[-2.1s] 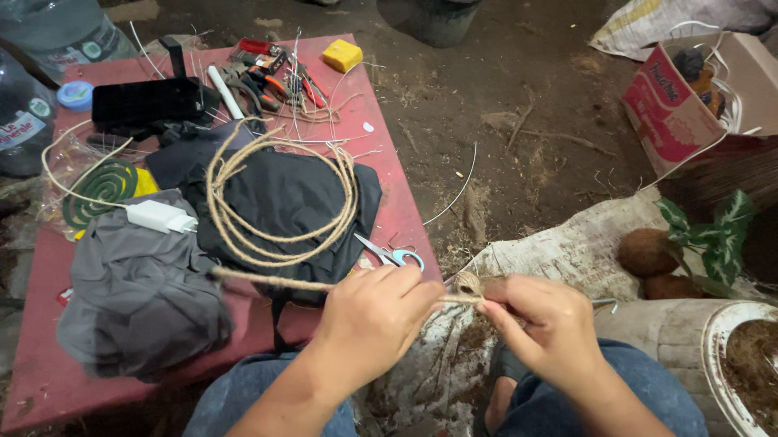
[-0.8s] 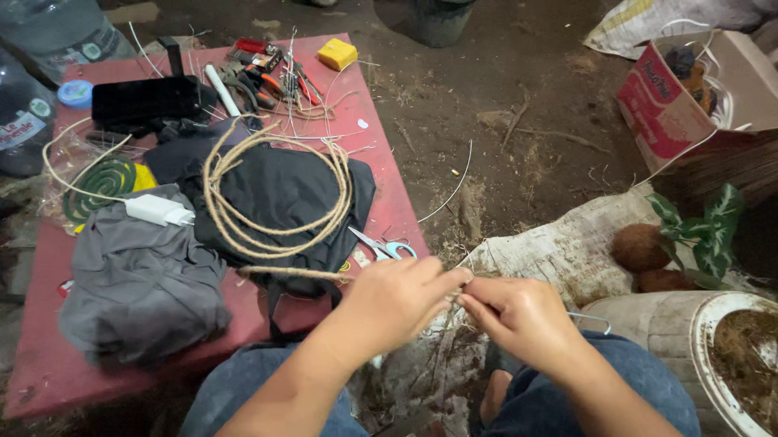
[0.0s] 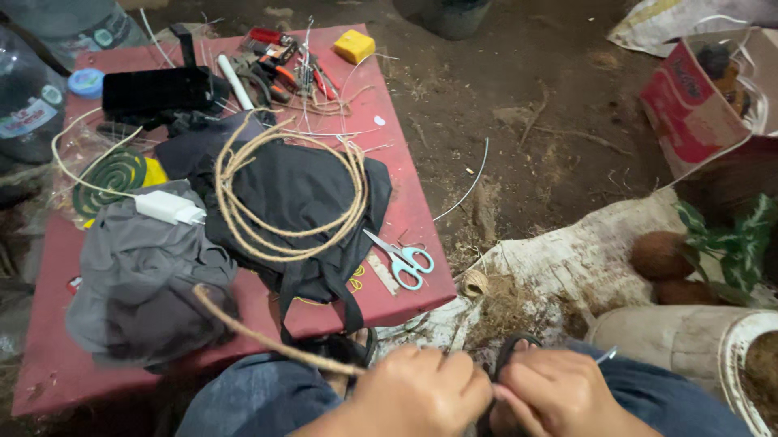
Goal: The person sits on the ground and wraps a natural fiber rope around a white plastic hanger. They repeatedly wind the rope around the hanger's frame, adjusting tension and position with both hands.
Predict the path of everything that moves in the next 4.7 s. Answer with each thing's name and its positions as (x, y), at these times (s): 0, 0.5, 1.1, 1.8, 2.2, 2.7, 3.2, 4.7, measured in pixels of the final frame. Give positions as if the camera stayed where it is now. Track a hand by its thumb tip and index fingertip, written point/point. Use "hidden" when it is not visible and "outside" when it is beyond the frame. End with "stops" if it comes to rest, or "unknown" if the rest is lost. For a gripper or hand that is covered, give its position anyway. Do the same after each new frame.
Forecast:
white hanger wire partly wrapped in rope: (407, 381) (409, 413) (467, 311) (467, 290) (428, 315) (445, 342) (414, 292) (460, 332)
strand of jute twine: hidden hidden hidden (465, 314) (510, 310) (508, 318) (466, 379) (512, 303)
left hand: (474, 396)/(460, 386) (453, 408)/(442, 413) (467, 324)/(464, 319) (463, 301)/(468, 294) (467, 329)/(479, 307) (428, 349)/(436, 342) (436, 298)/(467, 267) (441, 343)/(466, 326)
right hand: (500, 387)/(519, 386) (523, 390)/(525, 397) (485, 356)/(485, 335) (460, 345)/(475, 343) (539, 310)/(541, 296) (578, 295)/(574, 302) outside/(518, 427) (551, 283)/(552, 284)

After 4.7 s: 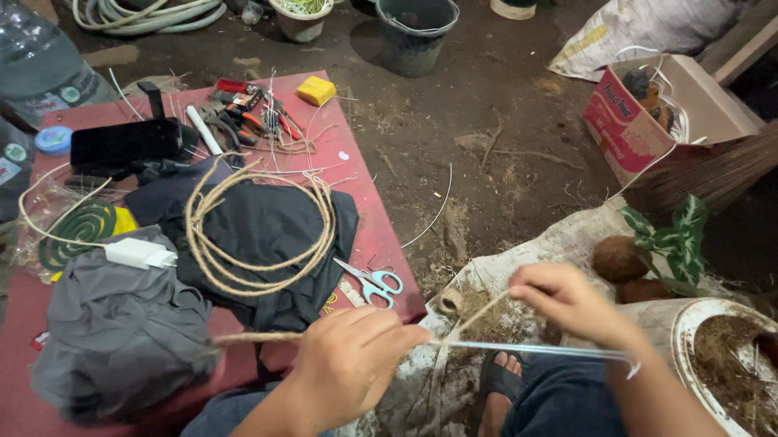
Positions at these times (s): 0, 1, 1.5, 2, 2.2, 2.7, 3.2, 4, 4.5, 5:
white hanger wire partly wrapped in rope: (419, 341) (416, 353) (391, 337) (377, 350) (392, 346) (375, 346) (374, 346) (404, 337) (339, 322) (368, 312)
strand of jute twine: (477, 316) (485, 322) (436, 379) (494, 312) (470, 318) (431, 381) (483, 312) (420, 394) (481, 318) (441, 329)
left hand: (403, 354)/(423, 335) (411, 368)/(428, 346) (423, 347)/(452, 315) (399, 364)/(416, 332) (399, 358)/(419, 333) (406, 360)/(434, 333) (384, 360)/(405, 336) (420, 346)/(458, 323) (369, 333)/(392, 309) (371, 332)/(395, 299)
right hand: (509, 293)/(510, 294) (529, 295)/(527, 295) (445, 435)/(454, 431) (549, 287)/(546, 282) (499, 302)/(504, 300) outside/(457, 431) (529, 292)/(533, 292) outside/(403, 435) (537, 332)/(538, 336) (446, 384)/(442, 377)

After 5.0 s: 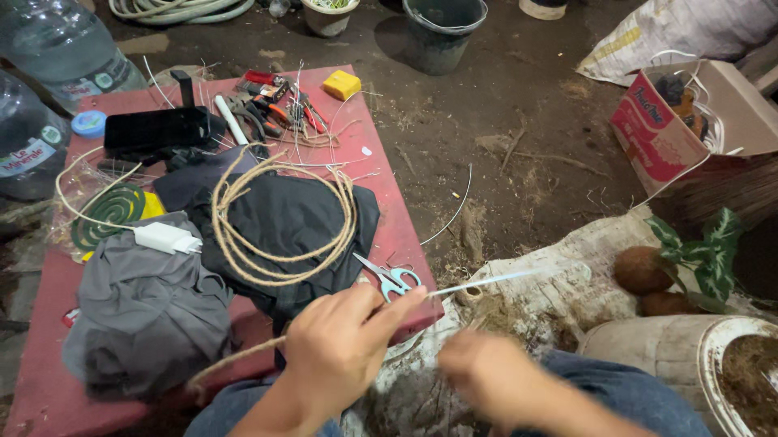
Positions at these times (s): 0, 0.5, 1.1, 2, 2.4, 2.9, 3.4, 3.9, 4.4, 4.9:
white hanger wire partly wrapped in rope: (389, 306) (361, 320) (417, 308) (401, 325) (396, 325) (411, 327) (415, 332) (418, 333) (399, 326) (360, 286)
strand of jute twine: (456, 328) (509, 358) (450, 343) (505, 315) (483, 328) (472, 326) (462, 337) (485, 332) (494, 330) (452, 321)
left hand: (390, 326)/(417, 294) (419, 323)/(434, 302) (422, 320)/(457, 288) (422, 345)/(460, 322) (423, 339)/(456, 311) (429, 344)/(463, 310) (434, 346)/(472, 320) (450, 343)/(480, 315) (463, 350)/(482, 324) (427, 314)/(428, 294)
right hand: (458, 384)/(455, 376) (577, 426)/(601, 424) (457, 362)/(468, 360) (543, 294)/(536, 280) (503, 342)/(513, 329) (484, 336)/(475, 339) (469, 362)/(465, 353) (491, 340)/(494, 329) (507, 332)/(508, 345) (469, 333)/(470, 341)

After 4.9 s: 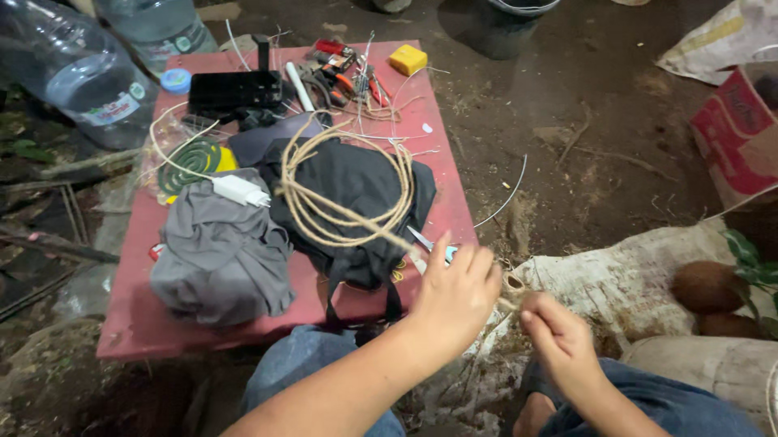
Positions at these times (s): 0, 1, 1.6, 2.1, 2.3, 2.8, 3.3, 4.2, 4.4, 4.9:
white hanger wire partly wrapped in rope: (425, 255) (452, 314) (460, 321) (458, 350) (457, 363) (447, 317) (445, 308) (463, 294) (458, 292) (439, 303)
strand of jute twine: (511, 305) (518, 339) (532, 346) (528, 344) (526, 343) (521, 340) (540, 322) (495, 366) (496, 334) (567, 296)
left hand: (490, 291)/(494, 271) (510, 356)/(503, 340) (516, 355)/(509, 350) (511, 378)/(511, 361) (508, 381)/(507, 368) (500, 328)/(504, 313) (479, 319)/(486, 311) (500, 296)/(497, 293) (496, 292)/(492, 289) (473, 313)/(479, 308)
right hand: (527, 318)/(527, 326) (518, 346)/(528, 359) (548, 338)/(546, 349) (559, 383)/(569, 380) (571, 386)/(575, 381) (582, 338)/(606, 326) (606, 343)/(590, 344) outside (517, 391)/(506, 396) (635, 291)/(636, 286)

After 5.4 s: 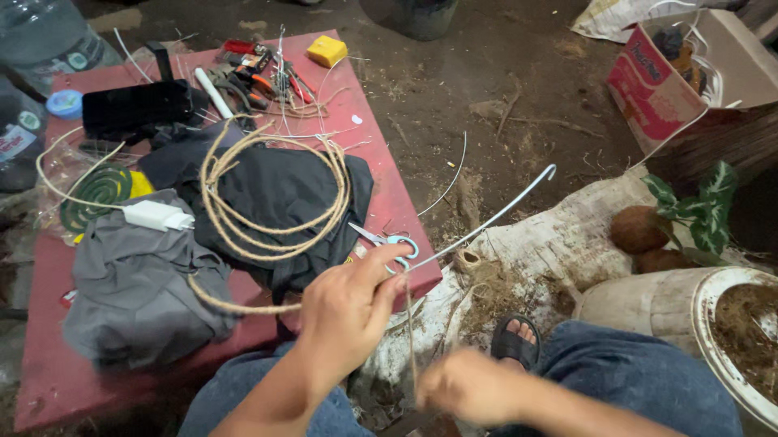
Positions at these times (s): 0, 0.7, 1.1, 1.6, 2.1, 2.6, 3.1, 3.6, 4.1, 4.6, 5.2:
white hanger wire partly wrapped in rope: (371, 285) (369, 315) (368, 305) (362, 294) (363, 315) (367, 291) (354, 309) (373, 292) (387, 304) (398, 313) (385, 323)
strand of jute twine: (411, 340) (495, 285) (477, 284) (432, 355) (491, 283) (409, 347) (500, 278) (429, 315) (425, 320) (440, 304) (435, 329)
left hand: (399, 277)/(404, 254) (401, 324)/(402, 316) (397, 311)/(400, 302) (407, 295)/(410, 285) (396, 325)/(401, 316) (394, 293)/(419, 260) (392, 311)/(398, 304) (388, 296)/(407, 265) (408, 303)/(421, 282) (408, 322)/(429, 282) (427, 321)/(426, 315)
right hand: (437, 398)/(429, 405) (560, 263)/(557, 270) (527, 276)/(530, 283) outside/(482, 431) (562, 259)/(566, 275) (430, 418)/(439, 412) (580, 255)/(581, 281) (442, 353)/(455, 359) (424, 362)/(430, 351) (457, 306)/(451, 319) (426, 323)/(409, 324)

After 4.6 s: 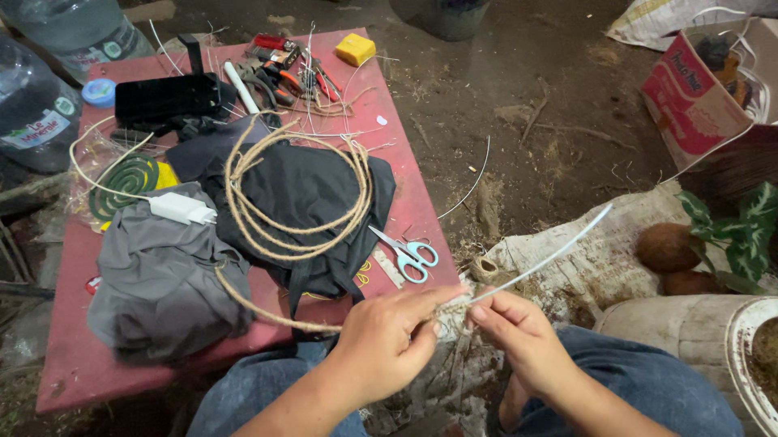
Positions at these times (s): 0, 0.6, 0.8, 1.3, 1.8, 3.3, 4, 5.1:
white hanger wire partly wrapped in rope: (419, 317) (406, 326) (402, 326) (412, 330) (421, 334) (412, 308) (424, 301) (431, 296)
strand of jute twine: (462, 311) (455, 336) (457, 344) (465, 357) (471, 358) (515, 287) (454, 333) (459, 321)
left hand: (431, 328)/(456, 288) (453, 329)/(451, 322) (449, 331)/(444, 327) (470, 340)/(459, 331) (472, 345)/(463, 329) (455, 308)/(461, 305) (454, 303)/(455, 280) (448, 297)/(466, 274)
right hand: (479, 314)/(472, 327) (447, 329)/(428, 328) (495, 355)/(482, 329) (482, 337)/(497, 330) (501, 332)/(511, 323) (571, 269)/(567, 255) (462, 391)/(463, 392) (479, 367)/(473, 360)

